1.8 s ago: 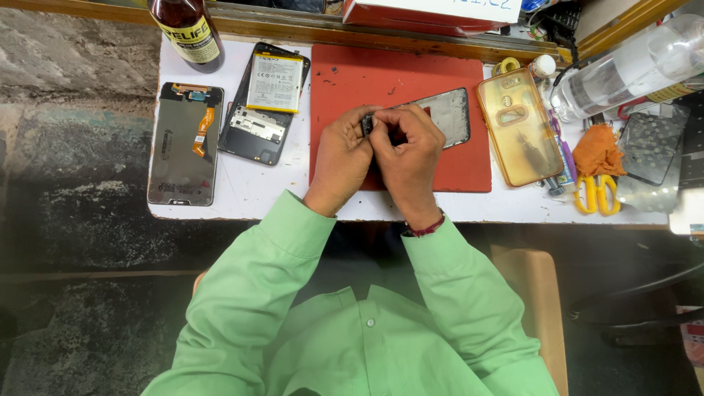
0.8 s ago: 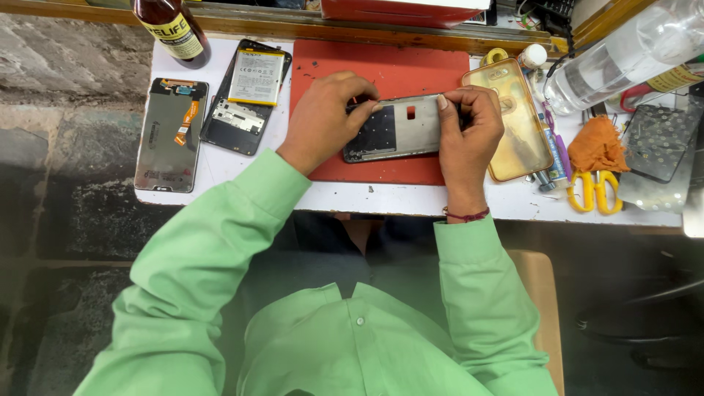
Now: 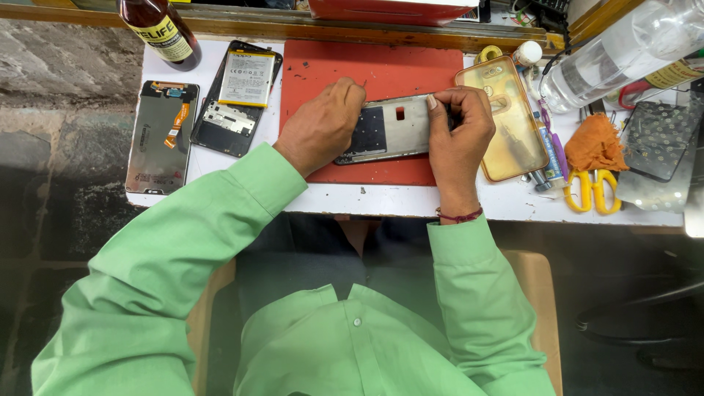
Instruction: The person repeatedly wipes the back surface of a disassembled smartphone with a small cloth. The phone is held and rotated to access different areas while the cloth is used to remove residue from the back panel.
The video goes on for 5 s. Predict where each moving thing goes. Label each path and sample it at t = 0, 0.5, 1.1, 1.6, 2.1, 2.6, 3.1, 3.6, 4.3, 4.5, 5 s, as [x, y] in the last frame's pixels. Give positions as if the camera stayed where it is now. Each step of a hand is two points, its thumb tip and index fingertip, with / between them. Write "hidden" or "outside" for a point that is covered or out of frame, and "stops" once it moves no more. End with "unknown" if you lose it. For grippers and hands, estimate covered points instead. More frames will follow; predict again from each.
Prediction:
silver and black smartphone frame: [392, 128] [390, 129] [390, 130] [391, 130] [391, 129] [391, 130] [392, 129] [386, 128] [379, 126] stops
left hand: [344, 114]/[353, 105] [352, 98]/[346, 96] [330, 86]/[331, 87] [317, 72]/[310, 70] [339, 107]/[340, 105] [345, 111]/[344, 106] [341, 110]/[316, 95] [345, 130]/[343, 112] [339, 132]/[342, 111] stops
right hand: [431, 97]/[438, 100] [431, 98]/[437, 101] [430, 99]/[437, 102] [431, 99]/[438, 102] [431, 100]/[437, 103] [430, 101]/[437, 104] [433, 99]/[441, 102] [414, 102]/[420, 102] [335, 120]/[336, 116] stops

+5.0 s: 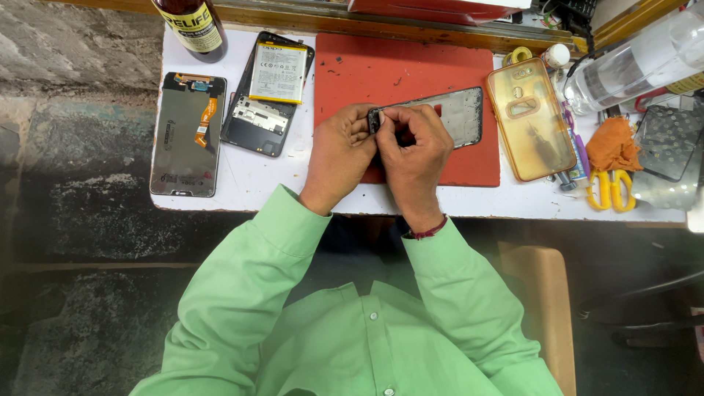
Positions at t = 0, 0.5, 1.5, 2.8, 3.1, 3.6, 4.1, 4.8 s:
right hand: [383, 115]/[387, 114] [384, 116]/[387, 115] [400, 114]/[402, 112] [391, 113]/[393, 111] [392, 113]/[394, 111] [387, 115]/[391, 114] [400, 108]/[400, 108] [472, 109]/[478, 111]

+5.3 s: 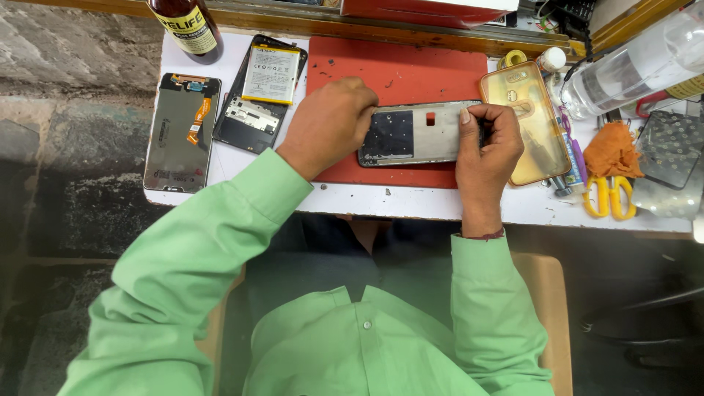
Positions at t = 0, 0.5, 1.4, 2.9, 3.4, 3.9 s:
left hand: [372, 109]/[372, 106] [376, 115]/[374, 113] [374, 113]/[372, 111] [350, 117]/[355, 111] [334, 122]/[339, 114] [380, 140]/[369, 104]

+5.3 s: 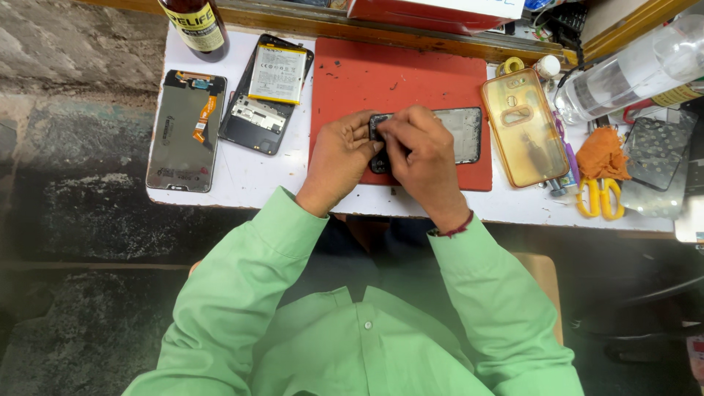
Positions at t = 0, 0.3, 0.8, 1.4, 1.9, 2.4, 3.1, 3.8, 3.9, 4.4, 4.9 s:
right hand: [388, 131]/[383, 124] [385, 126]/[387, 119] [384, 126]/[384, 119] [390, 123]/[386, 119] [389, 123]/[392, 117] [385, 124]/[383, 119] [393, 122]/[394, 118] [467, 109]/[470, 106] [447, 113]/[450, 112] [442, 112]/[443, 113] [392, 174]/[396, 173]

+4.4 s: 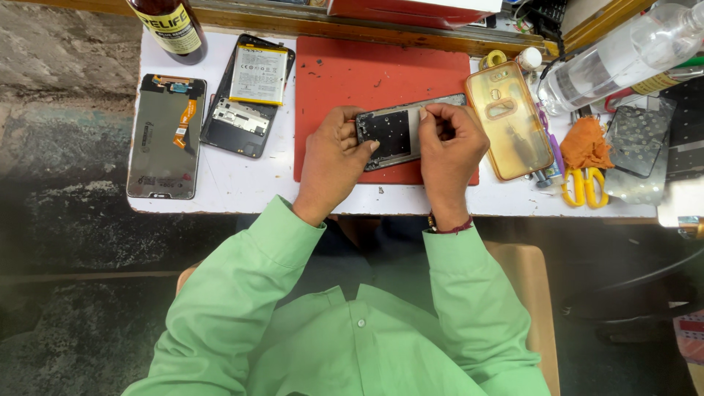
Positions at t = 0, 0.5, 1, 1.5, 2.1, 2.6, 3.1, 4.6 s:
right hand: [425, 110]/[426, 110] [376, 174]/[380, 173] [417, 228]/[422, 223] [467, 106]/[470, 104] [448, 106]/[448, 106] [441, 109]/[441, 111] [437, 110]/[436, 108] [457, 103]/[458, 102]

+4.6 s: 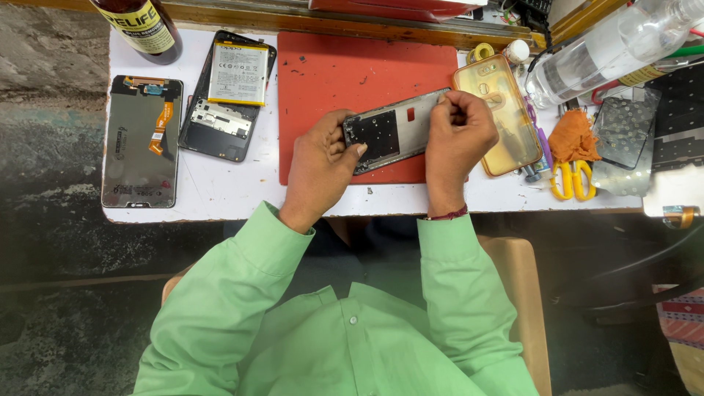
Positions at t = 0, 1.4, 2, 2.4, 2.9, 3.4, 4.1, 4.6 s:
left hand: [361, 146]/[358, 115] [361, 147]/[356, 114] [362, 146]/[357, 116] [360, 147]/[345, 107] [377, 103]/[374, 104] [381, 106]/[378, 105] [378, 109]/[379, 99] [374, 102]/[371, 94]
right hand: [444, 99]/[445, 97] [385, 116]/[386, 115] [402, 111]/[403, 112] [404, 110]/[406, 111] [410, 108]/[410, 110] stops

